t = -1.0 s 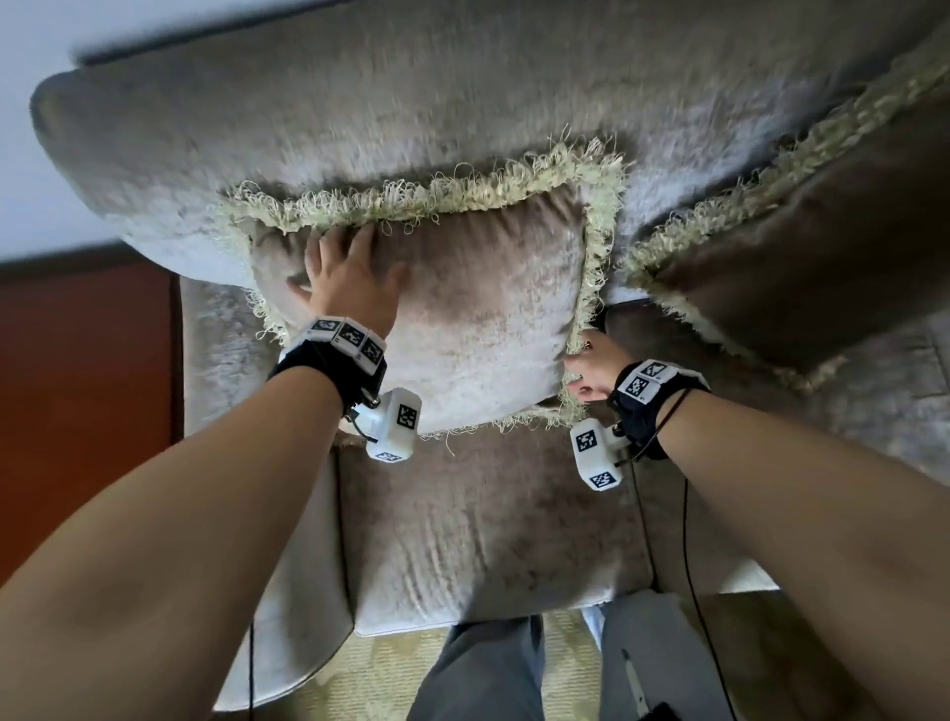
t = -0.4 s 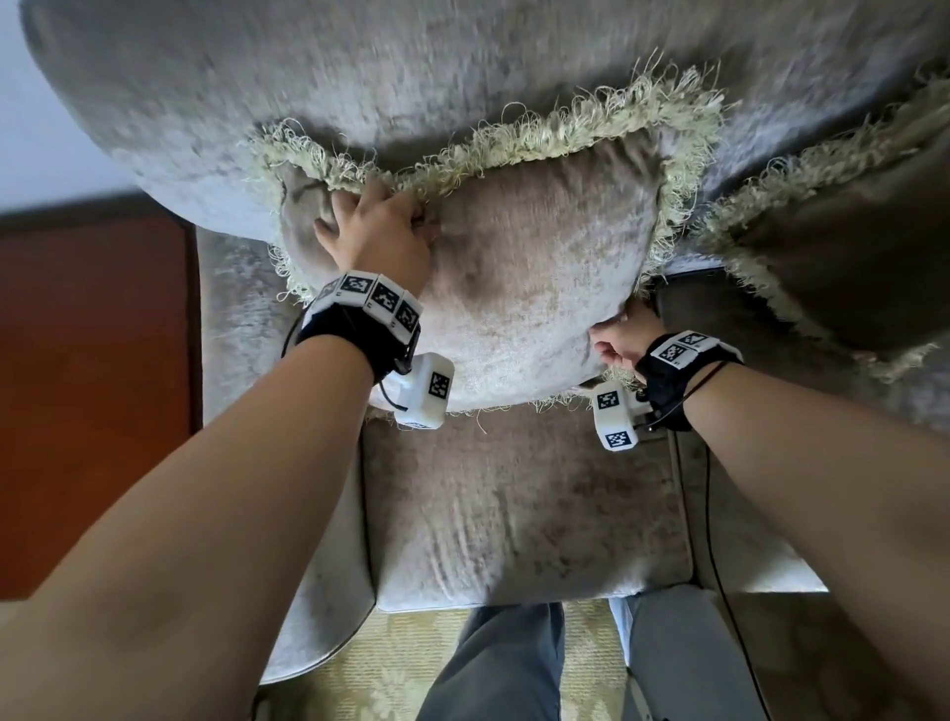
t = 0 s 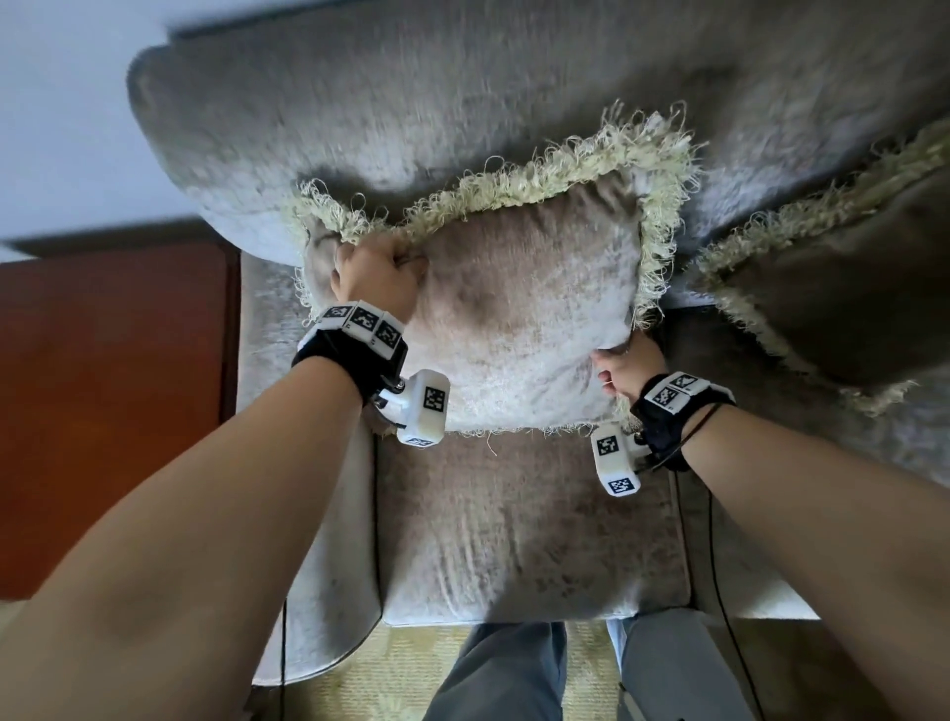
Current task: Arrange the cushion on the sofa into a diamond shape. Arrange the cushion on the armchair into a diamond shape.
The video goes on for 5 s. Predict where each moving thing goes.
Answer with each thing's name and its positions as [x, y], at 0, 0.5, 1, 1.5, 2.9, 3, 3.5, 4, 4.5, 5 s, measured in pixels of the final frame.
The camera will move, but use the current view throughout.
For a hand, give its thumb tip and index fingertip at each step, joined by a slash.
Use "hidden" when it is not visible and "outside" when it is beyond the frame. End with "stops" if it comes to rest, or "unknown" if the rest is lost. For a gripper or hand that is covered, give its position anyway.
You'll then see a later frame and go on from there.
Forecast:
taupe velvet cushion with cream fringe: [493, 297] [506, 224] [497, 247] [486, 246] [470, 285] [482, 303] [482, 303] hidden hidden hidden
left hand: [423, 255]/[416, 267] [371, 249]/[362, 262] [378, 291]/[376, 291] [344, 281]/[346, 297] [290, 374]/[241, 346] [224, 411]/[174, 384] outside outside outside outside
right hand: [589, 354]/[601, 356] [645, 209]/[654, 203] [613, 229]/[614, 229] [617, 222]/[608, 225] [526, 285]/[537, 196] [489, 296]/[494, 197] outside outside outside outside

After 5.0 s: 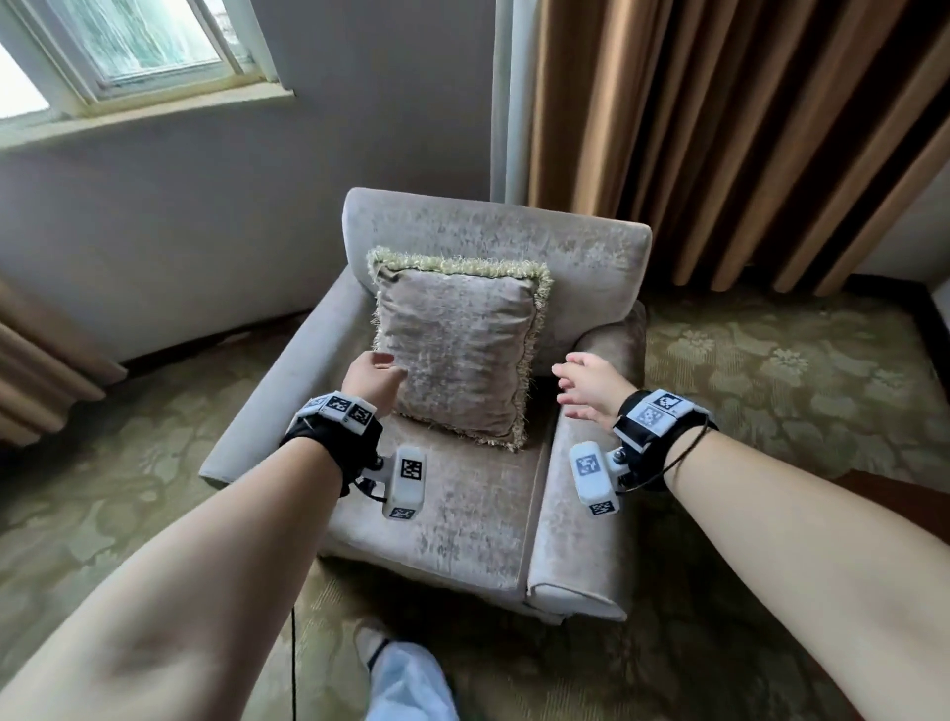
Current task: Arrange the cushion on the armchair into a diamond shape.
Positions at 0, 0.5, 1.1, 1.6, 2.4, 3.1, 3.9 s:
grey velvet cushion with cream fringe: [456, 348] [456, 348] [456, 348] [459, 333] [449, 323] [467, 326] [465, 331]
left hand: [404, 372]/[396, 359] [375, 311]/[375, 308] [408, 303]/[408, 293] [432, 299]/[431, 274] [379, 298]/[377, 305] [394, 305]/[392, 306] [398, 312]/[398, 311]
right hand: [551, 368]/[561, 357] [478, 355]/[486, 368] [482, 370]/[502, 380] [486, 372]/[500, 376] [496, 303]/[495, 304] [509, 315]/[511, 316] [502, 321]/[513, 320]

